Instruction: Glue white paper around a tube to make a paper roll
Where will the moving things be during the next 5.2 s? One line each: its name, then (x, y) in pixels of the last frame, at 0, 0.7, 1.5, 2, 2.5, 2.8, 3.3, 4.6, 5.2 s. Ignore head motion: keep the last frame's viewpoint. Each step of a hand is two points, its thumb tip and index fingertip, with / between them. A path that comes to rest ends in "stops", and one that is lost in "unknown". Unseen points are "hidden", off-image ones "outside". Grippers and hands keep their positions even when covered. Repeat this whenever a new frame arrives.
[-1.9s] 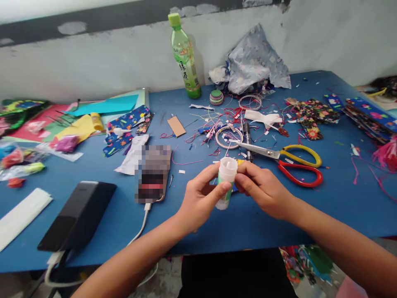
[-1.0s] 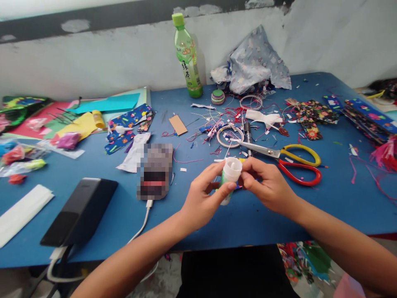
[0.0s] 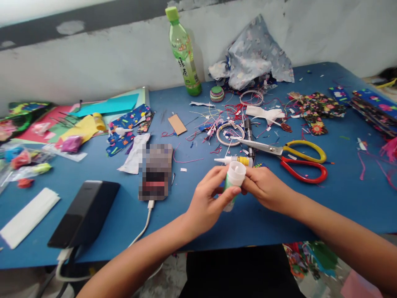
left hand: (238, 187)/(241, 168) (236, 188)/(239, 166) (236, 187)/(239, 170) (235, 187)/(241, 175) (236, 189)/(243, 178) (236, 190)/(242, 176) (235, 188)/(241, 171) (235, 187)/(241, 172) (235, 184)/(239, 168)
right hand: (235, 176)/(238, 188) (236, 181)/(241, 195) (236, 182)/(239, 194) (238, 183)/(241, 197) (238, 184)/(243, 199) (238, 185)/(245, 200) (238, 184)/(245, 198) (242, 180)/(250, 195) (242, 178)/(247, 187)

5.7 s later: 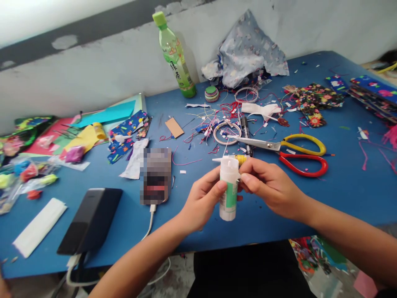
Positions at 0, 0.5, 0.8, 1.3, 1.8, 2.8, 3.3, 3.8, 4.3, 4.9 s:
white plastic tube with green label: (228, 189) (229, 183) (231, 183) (229, 182) (238, 200) (232, 184) (255, 198) (235, 197) (228, 178) (207, 174)
white paper strip: hidden hidden hidden hidden (234, 183) (232, 178) (259, 178) (225, 175) (216, 169) (183, 168)
left hand: (226, 181)/(236, 164) (227, 184)/(232, 161) (230, 179)/(240, 162) (231, 186)/(232, 173) (219, 180)/(239, 174) (231, 188)/(229, 167) (209, 176)/(231, 165) (224, 182)/(222, 165) (202, 182)/(197, 157) (178, 180)/(171, 147)
right hand: (240, 175)/(246, 187) (238, 176)/(243, 187) (239, 175)/(244, 187) (237, 186)/(244, 196) (246, 185)/(258, 198) (236, 184)/(247, 198) (251, 178)/(261, 192) (242, 177)/(256, 193) (254, 163)/(262, 179) (249, 144)/(244, 141)

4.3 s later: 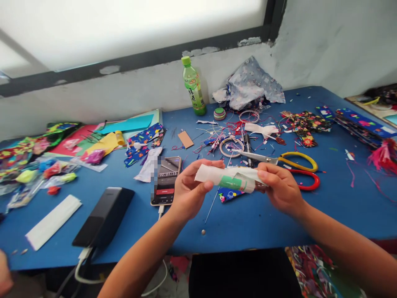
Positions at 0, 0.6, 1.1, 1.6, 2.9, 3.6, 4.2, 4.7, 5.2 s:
white plastic tube with green label: (232, 181) (218, 175) (222, 186) (223, 192) (239, 189) (241, 196) (233, 194) stops
white paper strip: (223, 174) (202, 169) (210, 176) (212, 176) (223, 184) hidden hidden hidden hidden
left hand: (214, 181)/(210, 163) (197, 178)/(195, 154) (205, 182)/(211, 158) (205, 177)/(213, 157) (226, 198)/(213, 177) (233, 193)/(237, 186) (231, 188)/(234, 188) (230, 188)/(237, 191) (230, 189)/(236, 196)
right hand: (253, 171)/(260, 186) (249, 157)/(246, 155) (249, 177)/(244, 179) (252, 158)/(261, 180) unknown

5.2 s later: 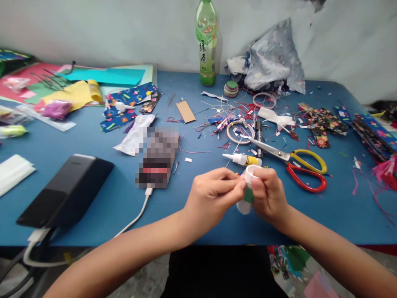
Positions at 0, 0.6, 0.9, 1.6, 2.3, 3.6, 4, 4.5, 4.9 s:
white plastic tube with green label: (248, 190) (248, 188) (249, 190) (251, 182) (249, 189) (253, 191) (254, 195) (256, 194) (258, 195)
left hand: (245, 183)/(251, 192) (246, 182)/(251, 195) (247, 184)/(254, 190) (247, 182)/(253, 180) (247, 183)/(251, 181) (249, 187)/(254, 183) (250, 189)/(255, 185) (251, 192)/(259, 189) (252, 192)/(262, 189)
right hand: (254, 181)/(248, 180) (251, 183)/(247, 182) (253, 182)/(248, 179) (250, 186)/(249, 178) (256, 177)/(249, 177) (259, 176)/(252, 179) (262, 179)/(254, 181) (264, 183)/(254, 183) (266, 181)/(257, 183)

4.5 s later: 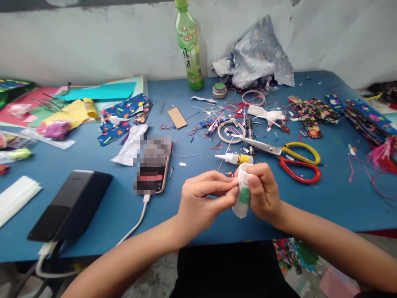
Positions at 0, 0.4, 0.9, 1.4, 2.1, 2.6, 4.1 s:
right hand: (248, 179)/(240, 180) (251, 177)/(243, 180) (250, 173)/(242, 179) (249, 169)/(243, 176) (251, 168)/(245, 177) (254, 168)/(247, 177) (255, 174)/(248, 181)

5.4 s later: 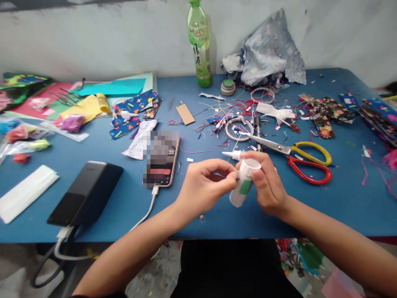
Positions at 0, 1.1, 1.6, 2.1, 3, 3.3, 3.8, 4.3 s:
white plastic tube with green label: (243, 183) (247, 180) (244, 175) (245, 172) (245, 182) (247, 180) (245, 173) (245, 180)
right hand: (253, 172)/(240, 157) (255, 175)/(245, 157) (244, 177)/(236, 159) (249, 175)/(244, 154) (255, 166)/(239, 156) (258, 164)/(243, 153) (247, 178)/(240, 158) (252, 164)/(236, 156)

